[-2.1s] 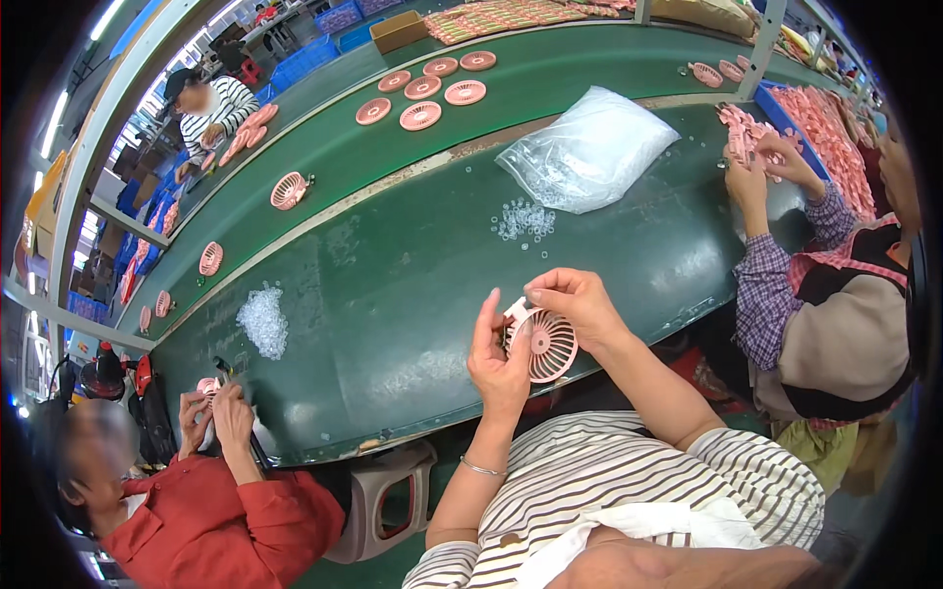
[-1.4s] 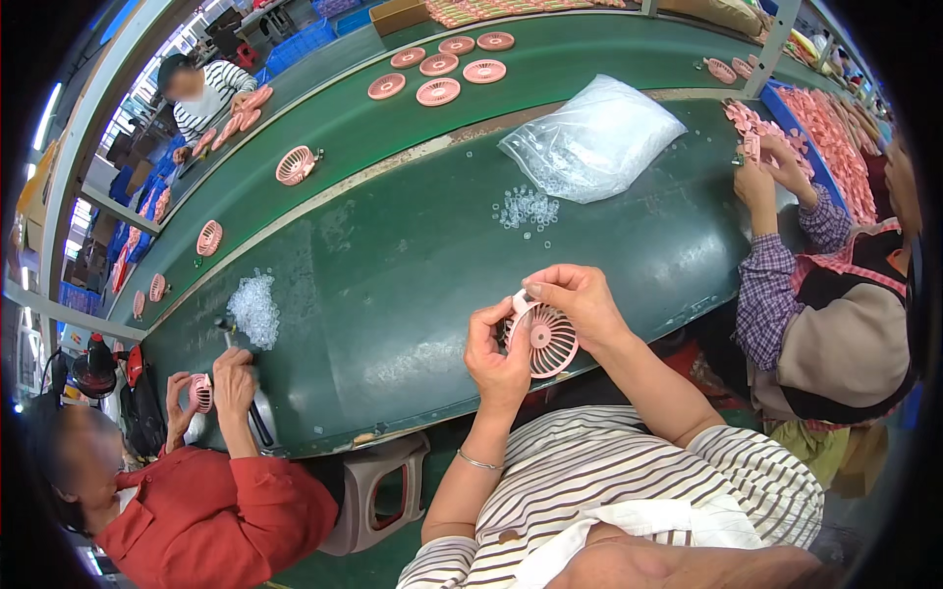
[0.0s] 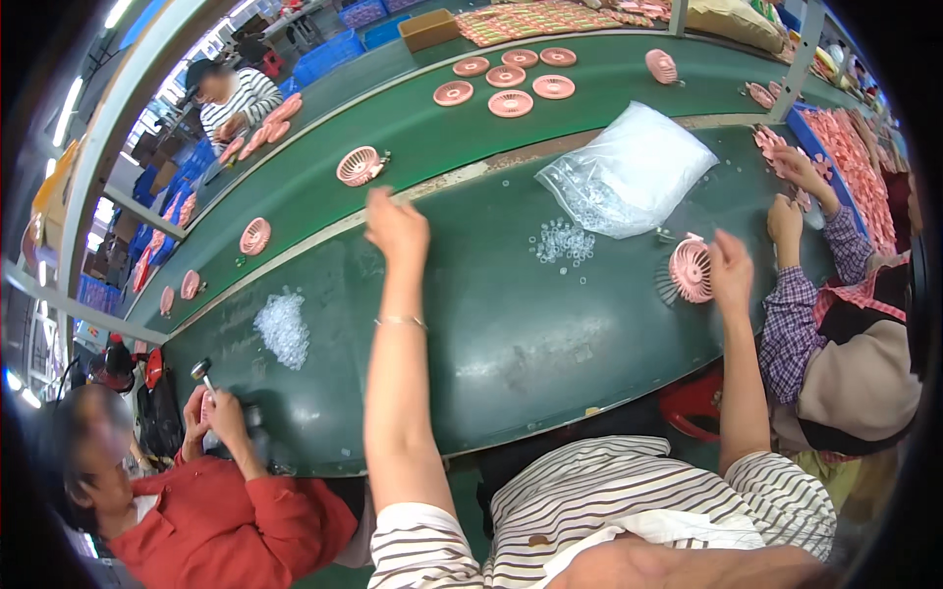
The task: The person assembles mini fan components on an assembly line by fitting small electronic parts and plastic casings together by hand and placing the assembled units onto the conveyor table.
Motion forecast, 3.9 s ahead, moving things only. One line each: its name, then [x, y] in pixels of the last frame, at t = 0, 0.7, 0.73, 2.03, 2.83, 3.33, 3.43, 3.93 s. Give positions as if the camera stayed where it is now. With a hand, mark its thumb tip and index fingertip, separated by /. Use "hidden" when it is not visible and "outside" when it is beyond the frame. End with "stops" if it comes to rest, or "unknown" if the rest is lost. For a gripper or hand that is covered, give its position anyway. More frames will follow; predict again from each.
pink mini fan casing with circuit board: [693, 269] [787, 213] stops
pink mini fan casing with circuit board: [358, 165] [406, 236] [417, 253] [583, 386] [574, 392] [568, 386] [566, 392] [668, 263]
left hand: [395, 208]/[377, 193] [425, 231]/[415, 227] [443, 253]/[432, 249] [553, 350]/[539, 330] [555, 349]/[534, 341] [541, 346]/[529, 327] [539, 347]/[527, 329] [441, 250]/[417, 233]
right hand: [709, 244]/[710, 231] [578, 293]/[581, 287] [579, 291]/[582, 286] [555, 306]/[555, 306] [550, 324]/[548, 326] [559, 344]/[549, 320] [553, 348]/[541, 327] [686, 242]/[682, 235]

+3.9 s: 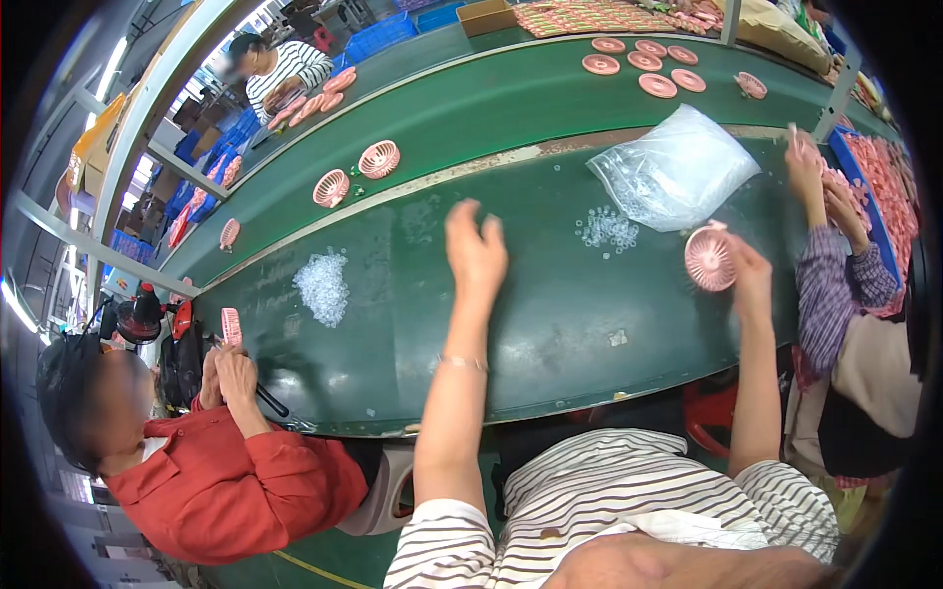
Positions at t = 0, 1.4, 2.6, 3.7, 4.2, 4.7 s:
pink mini fan casing with circuit board: [710, 258] [758, 121] stops
pink mini fan casing with circuit board: [379, 159] [379, 159] [379, 159] [605, 326] [606, 342] [620, 345]
left hand: [495, 222]/[473, 204] [571, 330]/[565, 303] [620, 289]/[614, 278] [569, 320]/[548, 313] [582, 321]/[559, 289] [598, 327]/[583, 306]
right hand: [728, 246]/[725, 239] [612, 287]/[606, 276] [631, 286]/[625, 280] [605, 285]/[607, 279] [610, 293]/[610, 286] [606, 300]/[604, 294]

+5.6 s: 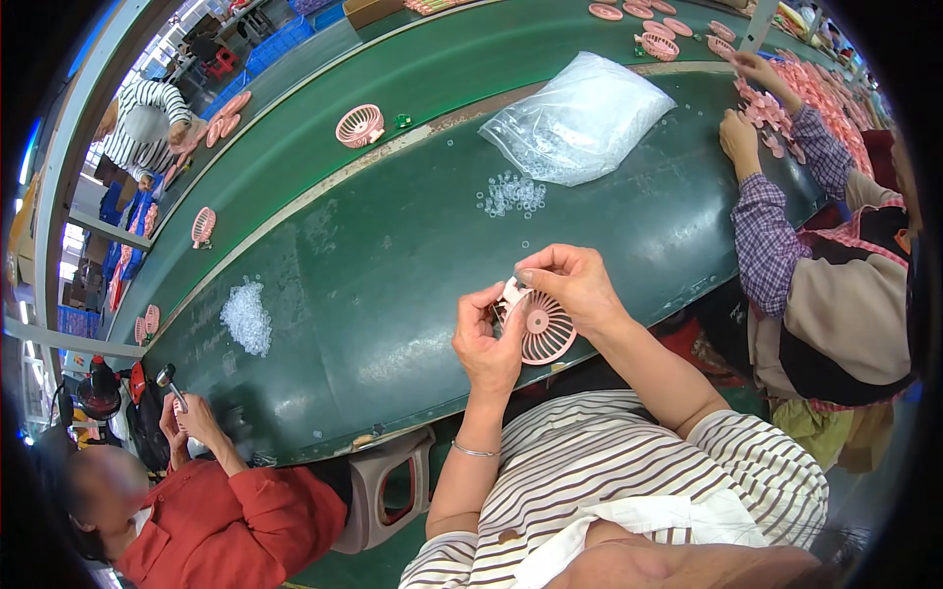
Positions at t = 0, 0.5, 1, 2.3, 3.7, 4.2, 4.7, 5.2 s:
pink mini fan casing with circuit board: [539, 322] [536, 322] [536, 319] [644, 183] [698, 182] stops
pink mini fan casing with circuit board: [359, 125] [359, 125] [359, 125] [359, 125] [503, 307] [538, 317] [660, 212] [660, 212]
pink mini fan casing with circuit board: [203, 224] [203, 224] [203, 224] [203, 224] [203, 224] [203, 224] [203, 224] [260, 157]
left hand: [520, 303]/[498, 286] [518, 299]/[498, 283] [515, 297]/[496, 277] [430, 128]/[428, 102] [477, 277]/[472, 256] [515, 289]/[497, 265] [545, 183]/[547, 180] [294, 160]/[274, 161]
right hand: [524, 273]/[520, 269] [520, 281]/[513, 278] [525, 292]/[509, 277] [635, 196]/[637, 176] [525, 242]/[527, 239] [530, 254]/[525, 250] [585, 242]/[580, 237] [535, 272]/[534, 268]

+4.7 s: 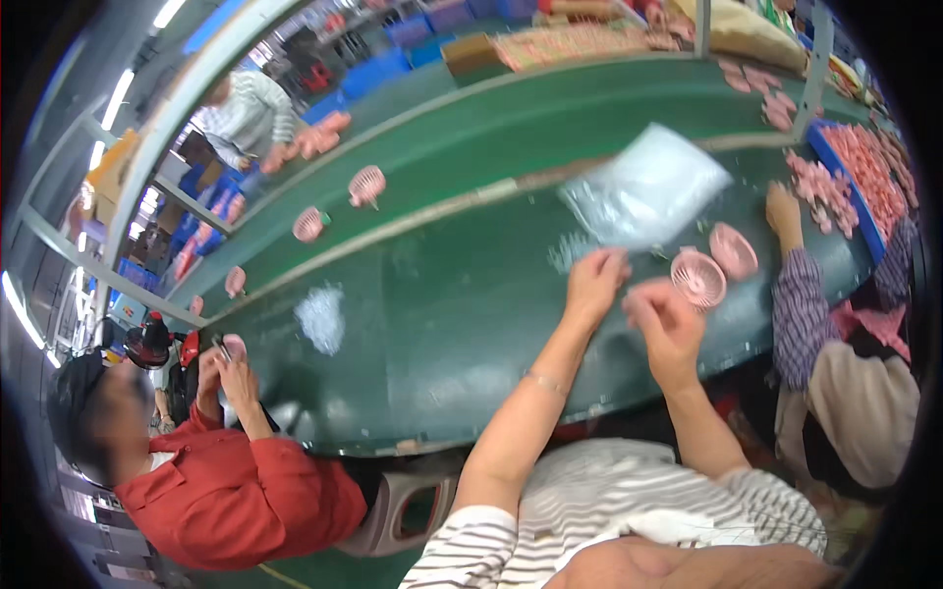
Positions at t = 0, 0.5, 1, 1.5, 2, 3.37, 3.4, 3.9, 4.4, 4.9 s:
pink mini fan casing with circuit board: [367, 184] [368, 183] [453, 182] [584, 357] [582, 366] [572, 368] [570, 367] [625, 343] [739, 267] [739, 267]
pink mini fan casing with circuit board: [308, 224] [308, 224] [308, 224] [308, 224] [308, 224] [308, 224] [308, 224] [308, 224] [308, 224] [407, 177]
left hand: [612, 248]/[615, 246] [393, 189]/[374, 186] [437, 205]/[441, 222] [555, 363]/[548, 342] [570, 339]/[557, 316] [564, 348]/[556, 327] [563, 347]/[555, 327] [579, 347]/[559, 318] [552, 320]/[549, 307] [419, 203]/[410, 186]
right hand: [635, 302]/[632, 297] [592, 325]/[592, 322] [596, 326]/[597, 322] [599, 305]/[597, 300] [580, 315]/[579, 311] [570, 351]/[564, 332] [570, 350]/[562, 333] [638, 316]/[632, 307] [680, 261]/[680, 247] [595, 289]/[600, 285]

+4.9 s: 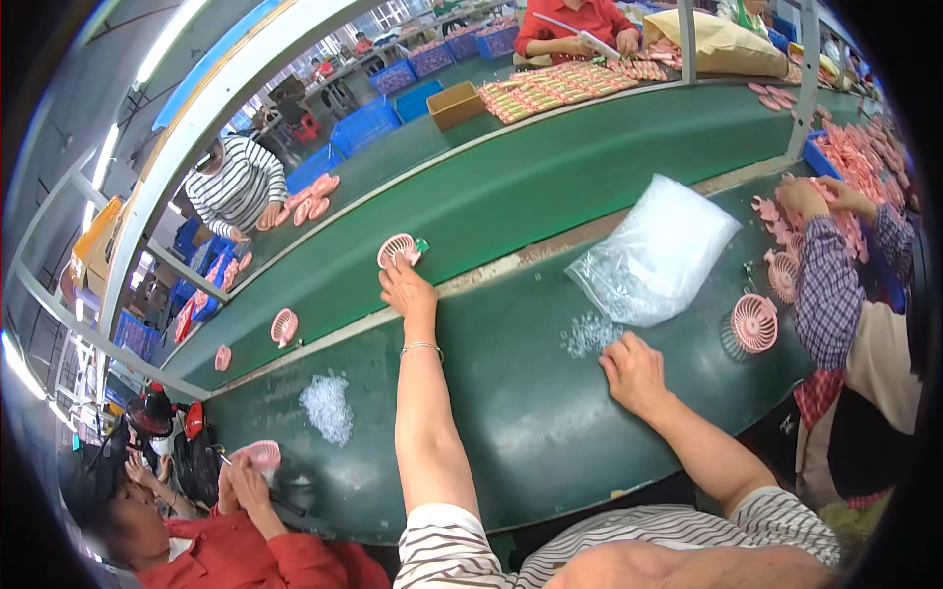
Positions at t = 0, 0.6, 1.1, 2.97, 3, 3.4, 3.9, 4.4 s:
pink mini fan casing with circuit board: [396, 253] [551, 406] [594, 449] [618, 481] [617, 481] [604, 478] [609, 474] [621, 470]
left hand: [411, 277]/[399, 259] [552, 389]/[542, 394] [573, 411]/[574, 389] [597, 448]/[581, 433] [597, 448]/[582, 433] [589, 445]/[573, 429] [581, 442]/[570, 422] [597, 436]/[584, 417]
right hand: [604, 362]/[610, 357] [608, 347]/[611, 345] [614, 385]/[613, 385] [605, 423]/[601, 422] [605, 423]/[600, 422] [601, 444]/[593, 427] [599, 444]/[582, 426] [614, 440]/[601, 423]

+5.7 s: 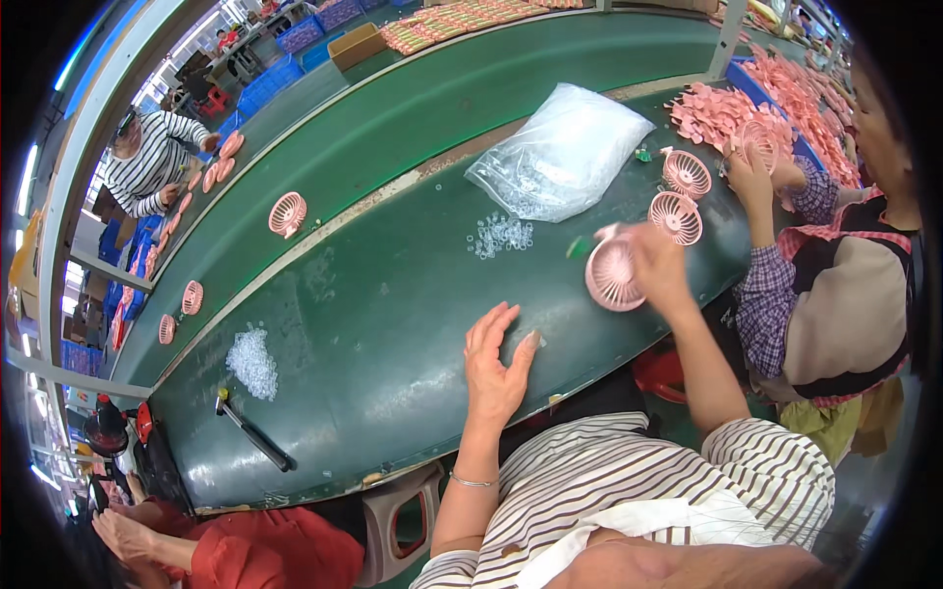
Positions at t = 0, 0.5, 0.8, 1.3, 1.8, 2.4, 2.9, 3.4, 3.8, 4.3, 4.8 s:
pink mini fan casing with circuit board: [619, 274] [645, 226] stops
pink mini fan casing with circuit board: [287, 214] [287, 214] [303, 198] [360, 193] [423, 272] [483, 334] [535, 355] [541, 362] [537, 366] [544, 358] [543, 359]
left hand: [531, 337]/[516, 311] [404, 257]/[402, 244] [317, 218]/[301, 211] [345, 239]/[352, 234] [399, 309]/[371, 281] [441, 337]/[444, 320] [503, 345]/[488, 319] [518, 352]/[498, 324] [513, 348]/[491, 335] [523, 348]/[499, 327] [523, 349]/[500, 329]
right hand: [631, 245]/[626, 232] [532, 242]/[538, 234] [532, 252]/[539, 240] [534, 245]/[534, 237] [543, 244]/[544, 240] [542, 241]/[543, 235] [509, 303]/[505, 299] [514, 311]/[511, 306] [514, 314]/[512, 307] stops

